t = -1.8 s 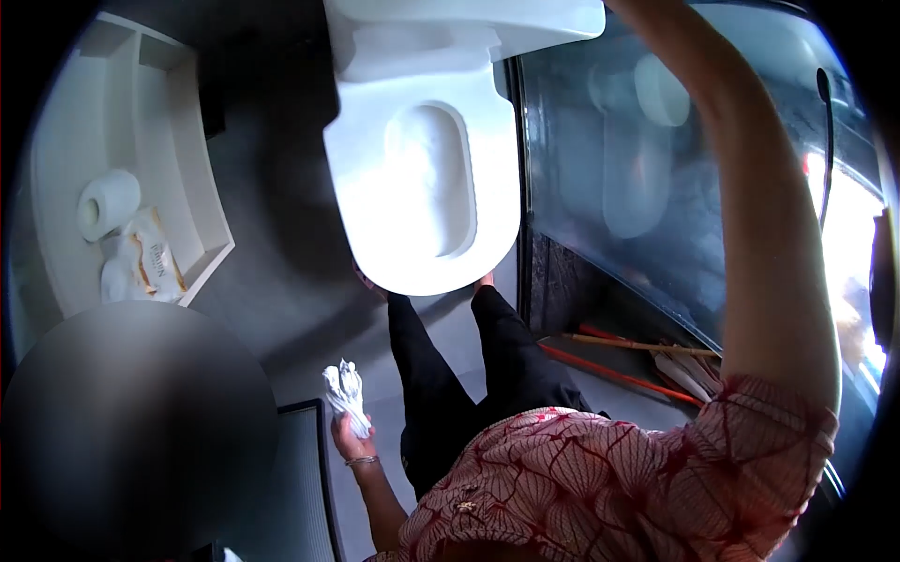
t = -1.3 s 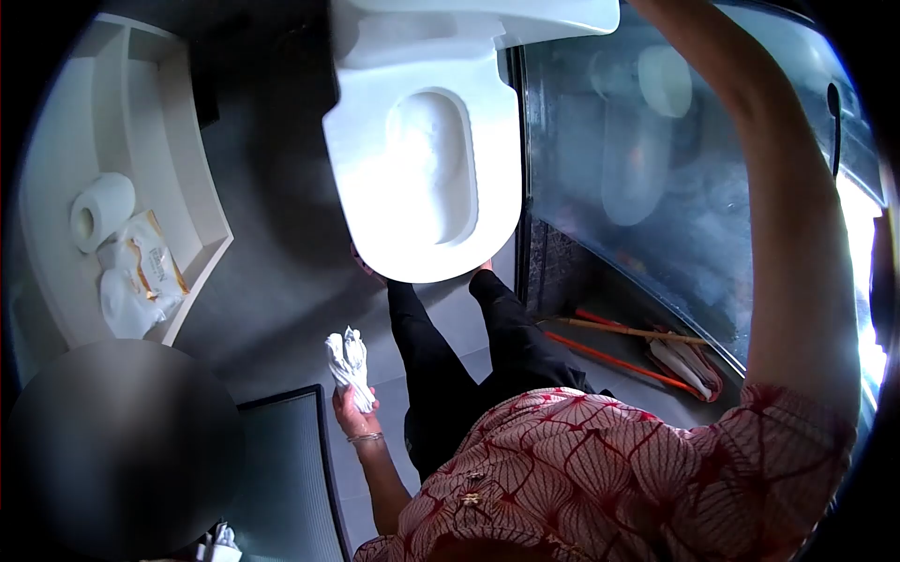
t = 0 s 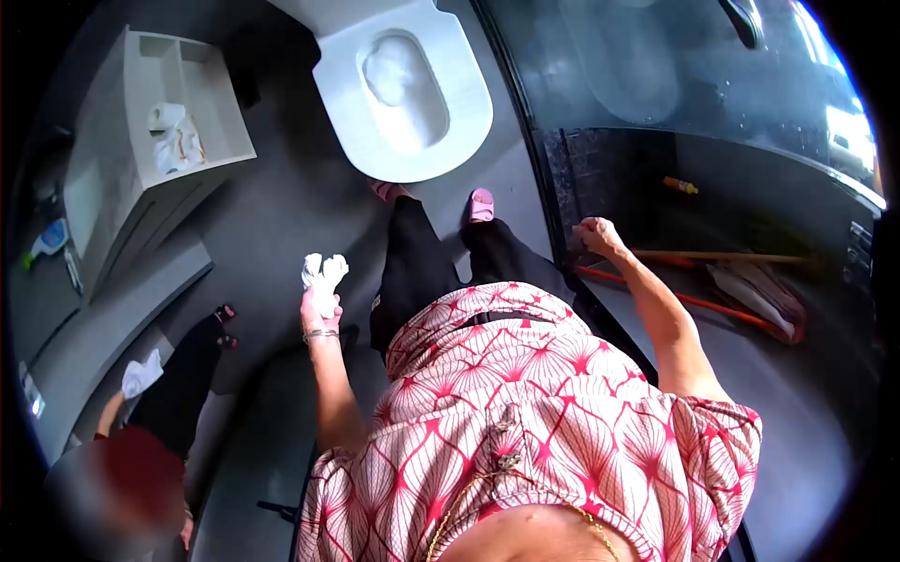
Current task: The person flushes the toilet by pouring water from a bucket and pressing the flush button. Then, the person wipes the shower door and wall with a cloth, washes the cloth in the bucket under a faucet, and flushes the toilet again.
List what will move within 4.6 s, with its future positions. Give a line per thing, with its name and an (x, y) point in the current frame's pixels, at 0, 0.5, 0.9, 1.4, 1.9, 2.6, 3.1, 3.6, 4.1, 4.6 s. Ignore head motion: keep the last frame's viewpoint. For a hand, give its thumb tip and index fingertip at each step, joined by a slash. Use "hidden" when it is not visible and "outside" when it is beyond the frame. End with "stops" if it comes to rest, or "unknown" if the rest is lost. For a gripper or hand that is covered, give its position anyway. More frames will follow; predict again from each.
white cloth: (323, 281) (370, 228) (413, 215) (509, 194) (538, 236) (543, 229) (544, 230) (558, 228) (551, 221) (561, 238)
left hand: (309, 282)/(319, 278) (359, 236)/(361, 233) (396, 208)/(406, 210) (487, 187)/(503, 189) (524, 221)/(540, 234) (527, 220)/(541, 226) (529, 222)/(539, 227) (539, 226)/(548, 226) (533, 225)/(548, 207) (541, 253)/(561, 233)
right hand: (574, 227)/(578, 232) (577, 269)/(581, 272) (573, 301)/(576, 309) (568, 236)/(566, 238) (575, 211)/(549, 205) (587, 212)/(558, 203) (587, 212)/(573, 200) (605, 217)/(596, 203) (602, 225)/(584, 213) (606, 238)/(599, 225)

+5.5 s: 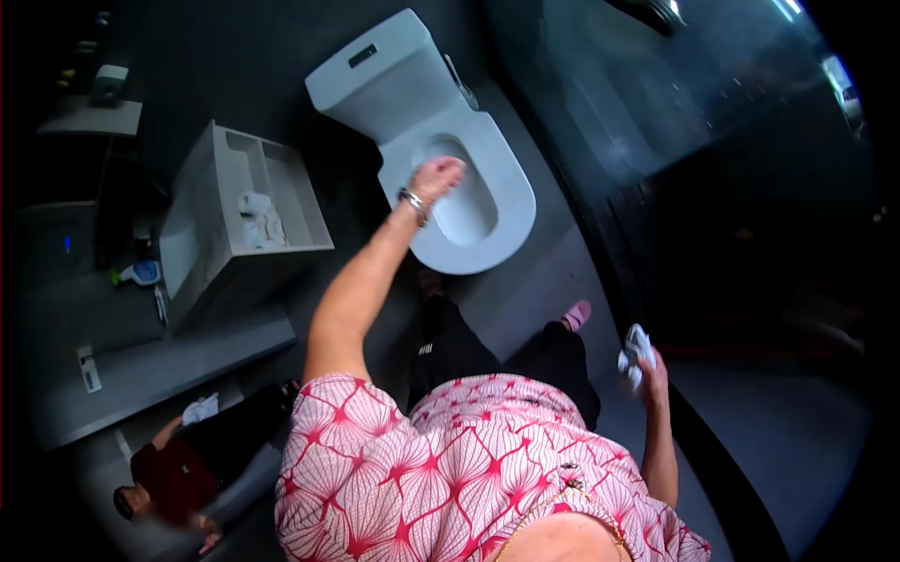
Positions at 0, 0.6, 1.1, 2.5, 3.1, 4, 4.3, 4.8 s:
white cloth: (636, 354) (593, 473) (592, 442) (621, 422) (612, 439) (610, 442) (603, 448) (571, 438)
left hand: (464, 166)/(461, 166) (413, 19)/(397, 36) (410, 22)/(393, 30) (410, 15)/(396, 33) (433, 302)/(421, 323) (472, 297)/(462, 314) (473, 362)/(467, 377) (445, 345)/(440, 358)
right hand: (641, 358)/(645, 342) (596, 465)/(601, 457) (597, 437)/(603, 428) (621, 415)/(627, 411) (615, 440)/(620, 429) (607, 448)/(617, 432) (601, 450)/(608, 440) (566, 444)/(573, 433)

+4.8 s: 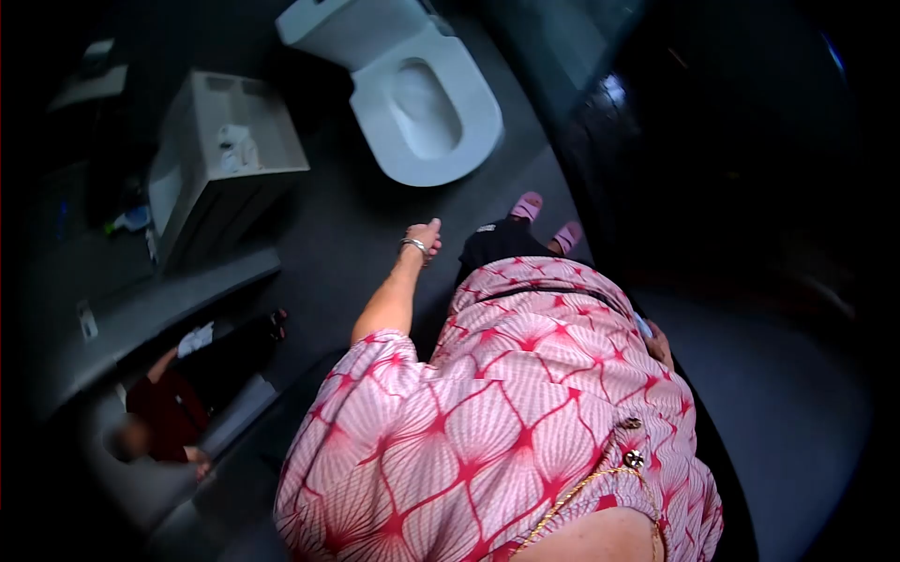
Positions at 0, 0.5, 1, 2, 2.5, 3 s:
left hand: (439, 220)/(438, 237) (446, 226)/(445, 239) (453, 225)/(455, 238) (427, 217)/(426, 231) (427, 216)/(426, 230) (427, 207)/(425, 221)
right hand: (636, 334)/(646, 319) (629, 324)/(636, 311) (644, 322)/(650, 309) (625, 330)/(631, 319) (624, 333)/(634, 320) (624, 340)/(637, 335)

